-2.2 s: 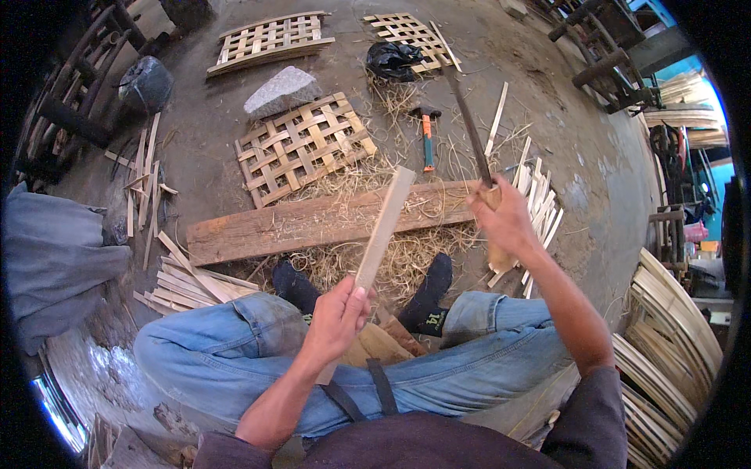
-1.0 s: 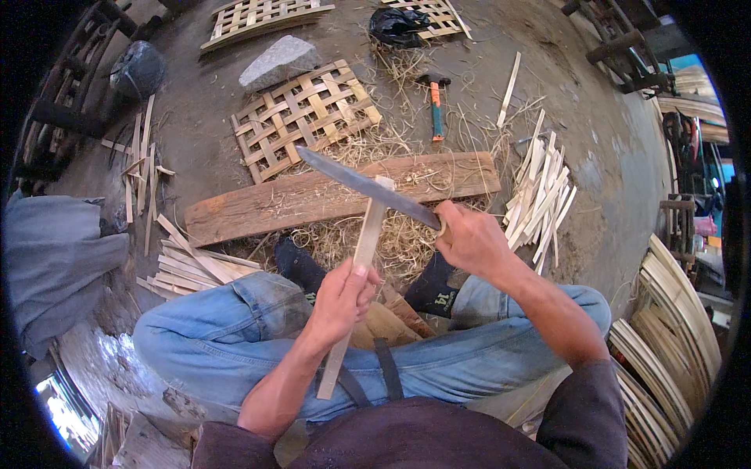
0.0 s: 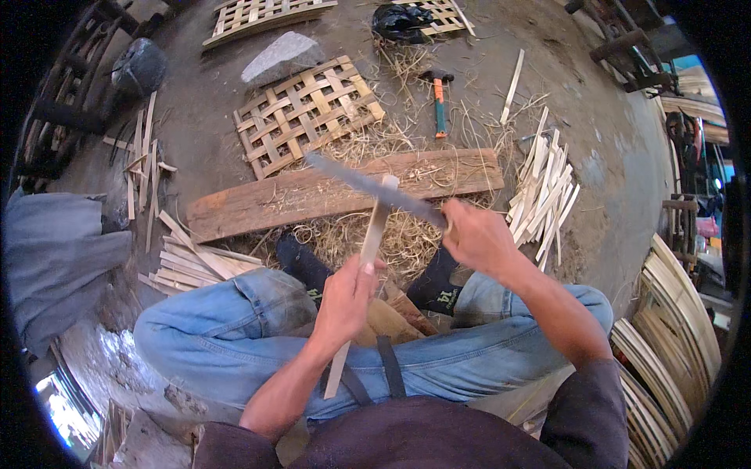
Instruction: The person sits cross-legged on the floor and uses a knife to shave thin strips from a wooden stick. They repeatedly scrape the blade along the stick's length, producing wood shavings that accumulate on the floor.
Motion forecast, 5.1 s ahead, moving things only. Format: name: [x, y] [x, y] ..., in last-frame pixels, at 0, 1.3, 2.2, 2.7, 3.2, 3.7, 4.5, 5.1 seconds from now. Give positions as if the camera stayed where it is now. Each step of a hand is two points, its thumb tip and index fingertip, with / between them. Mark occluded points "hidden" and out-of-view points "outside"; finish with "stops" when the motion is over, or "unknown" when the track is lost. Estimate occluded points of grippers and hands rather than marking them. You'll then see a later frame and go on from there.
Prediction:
long knife with wooden handle: [402, 200] [536, 139] [398, 169] [419, 183] [477, 157] [419, 175] [438, 186] [373, 239]
flat bamboo strip: [363, 277] [432, 219] [384, 176] [389, 174] [426, 231] [373, 240] [385, 280] [363, 270]
left hand: [367, 262]/[376, 267] [364, 261]/[380, 272] [333, 253]/[347, 264] [343, 254]/[353, 266] [396, 296]/[407, 286] [370, 265]/[375, 270] [388, 272]/[404, 274] [369, 266]/[373, 277]
right hand: [450, 227]/[454, 213] [507, 143]/[511, 143] [424, 199]/[432, 192] [448, 215]/[454, 201] [444, 181]/[454, 172] [448, 208]/[453, 197] [417, 211]/[424, 204] [413, 263]/[421, 246]

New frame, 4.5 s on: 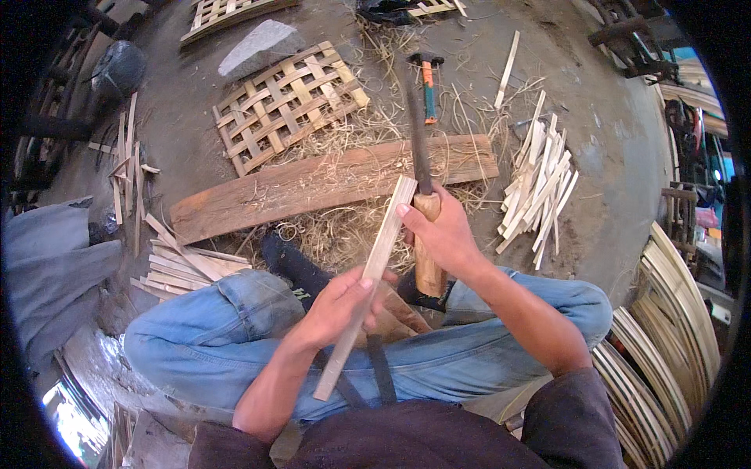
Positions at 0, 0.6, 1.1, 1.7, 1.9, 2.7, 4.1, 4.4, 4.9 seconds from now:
long knife with wooden handle: [424, 182] [356, 239] [431, 159] [433, 183] [508, 138] [380, 227] [470, 169] [487, 154] [486, 163]
flat bamboo strip: [368, 284] [346, 272] [351, 278] [373, 288] [414, 224] [357, 172] [391, 180] [442, 215] [420, 243]
left hand: [371, 276]/[389, 276] [352, 268]/[357, 278] [356, 274]/[368, 278] [371, 275]/[383, 282] [347, 261]/[362, 275] [318, 249]/[328, 266] [330, 260]/[335, 280] [361, 294]/[362, 312] [370, 290]/[377, 273]
right hand: [400, 210]/[409, 201] [398, 264]/[407, 246] [451, 203]/[456, 197] [402, 210]/[409, 203] [470, 157]/[478, 153] [408, 253]/[415, 242] [456, 178]/[461, 176] [466, 166]/[458, 164] [445, 179]/[449, 175]

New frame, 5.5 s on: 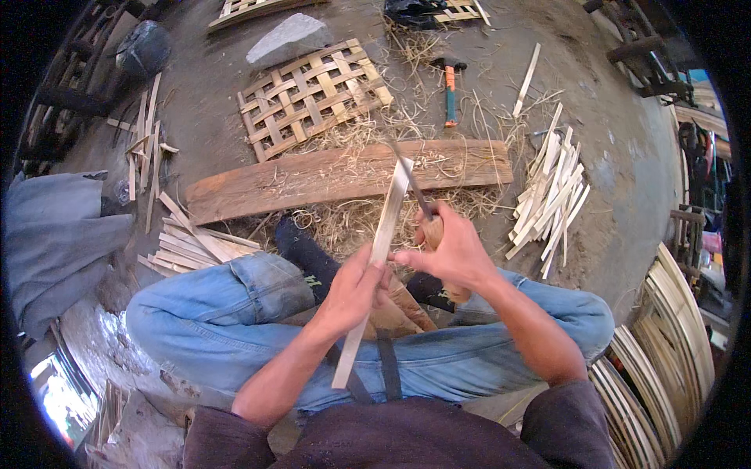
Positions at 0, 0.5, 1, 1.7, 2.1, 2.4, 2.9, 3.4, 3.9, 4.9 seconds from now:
long knife with wooden handle: [420, 197] [433, 176] [383, 231] [438, 190] [444, 192] [392, 221] [426, 194] [423, 195] [429, 165] [422, 180]
flat bamboo strip: [375, 267] [369, 266] [366, 270] [359, 302] [359, 298] [350, 292] [352, 291] [346, 293] [333, 283] [529, 201]
left hand: [380, 260]/[389, 263] [378, 260]/[382, 258] [377, 267]/[384, 263] [390, 269]/[400, 280] [389, 266]/[387, 279] [373, 257]/[380, 276] [376, 256]/[379, 274] [373, 252]/[381, 278] [358, 244]/[380, 254] [347, 225]/[363, 212]
right hand: [403, 252]/[425, 219] [449, 226]/[454, 218] [428, 243]/[433, 233] [413, 226]/[425, 214] [451, 224]/[458, 219] [431, 246]/[433, 236] [447, 229]/[453, 219] [446, 232]/[448, 221] [434, 203]/[443, 192] [504, 225]/[510, 217]

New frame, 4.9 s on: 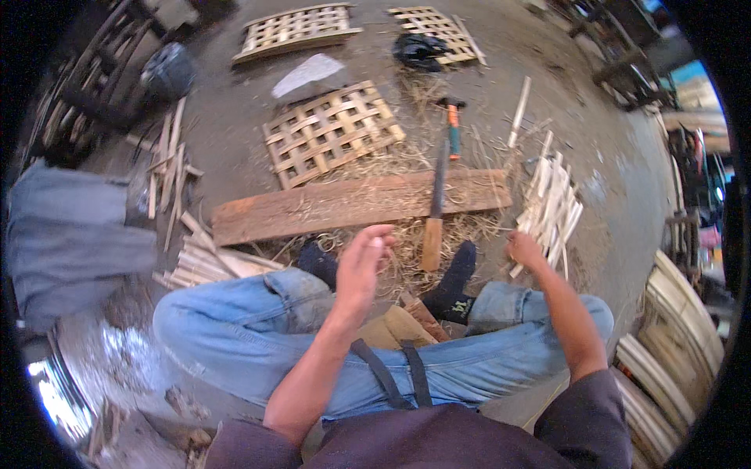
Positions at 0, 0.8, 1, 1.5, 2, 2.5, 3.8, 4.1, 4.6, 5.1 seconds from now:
long knife with wooden handle: [438, 202] [417, 213] [427, 209] [434, 198] [465, 157] [514, 149] [398, 207] [421, 189] [428, 201] [458, 178]
flat bamboo strip with a node: hidden hidden hidden [187, 248] [338, 199] [369, 219] [279, 228] [330, 184] [346, 238] [302, 198]
left hand: [377, 240]/[389, 230] [168, 283]/[166, 279] [233, 281]/[229, 281] [204, 282]/[203, 278] [248, 232]/[258, 221] [280, 241]/[288, 220] [222, 174]/[256, 150] [286, 187]/[277, 158] [345, 235]/[353, 220] [323, 201]/[321, 190]
right hand: [505, 247]/[510, 239] [438, 243]/[450, 235] [448, 241]/[457, 236] [446, 224]/[452, 221] [451, 176]/[444, 180] [447, 200]/[450, 188] [350, 287]/[351, 275] [363, 262]/[365, 257] [365, 240]/[358, 251] [412, 199]/[396, 214]

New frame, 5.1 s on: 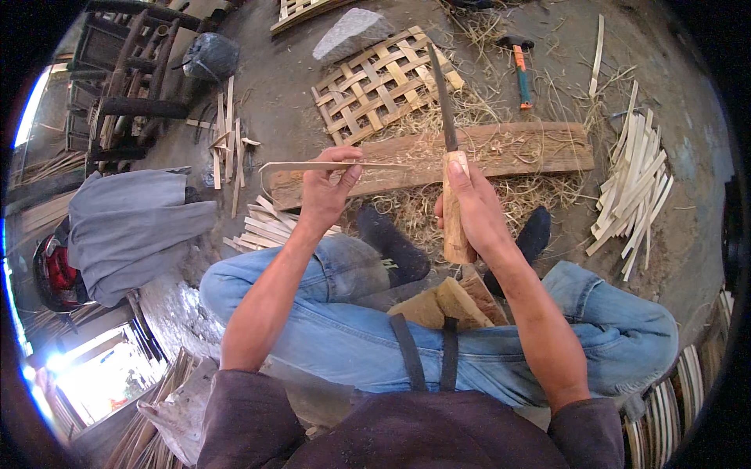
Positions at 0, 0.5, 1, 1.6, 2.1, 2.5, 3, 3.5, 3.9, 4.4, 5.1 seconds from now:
long knife with wooden handle: [452, 147] [421, 191] [411, 194] [385, 210] [370, 194] [369, 193] [383, 192] [382, 186] [366, 191] [391, 187] [355, 210]
flat bamboo strip with a node: [334, 165] [325, 166] [312, 166] [322, 177] [323, 174] [329, 170] [332, 172] [327, 172] [330, 175] [327, 177] [311, 181]
left hand: [358, 166]/[355, 154] [256, 158]/[267, 127] [251, 165]/[280, 140] [244, 191]/[288, 193] [240, 188]/[267, 206] [246, 195]/[272, 212] [243, 201]/[273, 219] [239, 198]/[271, 216] [239, 196]/[271, 213] [242, 198]/[271, 214] [216, 188]/[241, 201]
right hand: [453, 162]/[442, 177] [420, 218]/[433, 208] [411, 230]/[425, 215] [391, 241]/[402, 223] [368, 224]/[383, 214] [390, 217]/[403, 206] [402, 217]/[414, 205] [384, 221]/[395, 209] [396, 218]/[405, 207] [409, 221]/[421, 212] [378, 237]/[390, 228]

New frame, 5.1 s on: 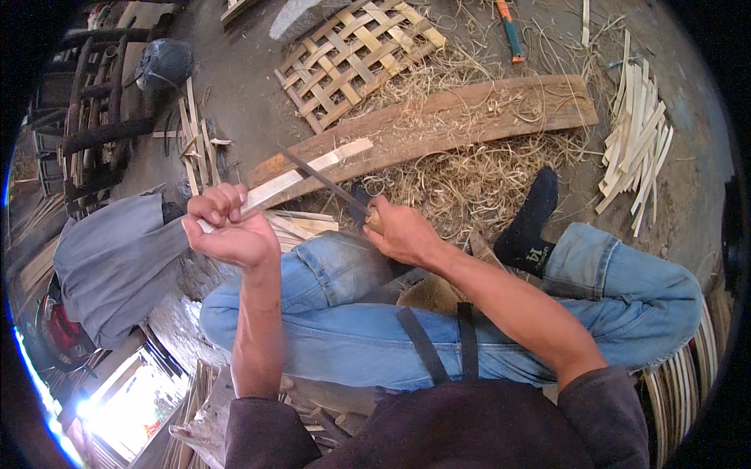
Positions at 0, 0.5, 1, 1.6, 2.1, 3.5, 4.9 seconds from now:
long knife with wooden handle: [345, 197] [376, 174] [366, 184] [378, 183] [347, 200] [397, 160] [327, 191]
flat bamboo strip with a node: [287, 181] [283, 182] [283, 181] [268, 185] [268, 192] [271, 194] [176, 233]
left hand: [180, 215]/[213, 222] [177, 216]/[208, 222] [169, 212]/[200, 212] [167, 212]/[182, 214] [173, 213]/[188, 214] [138, 252]/[156, 245] [117, 246]/[132, 194]
right hand: [375, 223]/[386, 209] [402, 211]/[411, 195] [388, 222]/[397, 208] [393, 215]/[411, 207] [361, 239]/[378, 225] [377, 185]/[385, 188] [315, 252]/[332, 175]

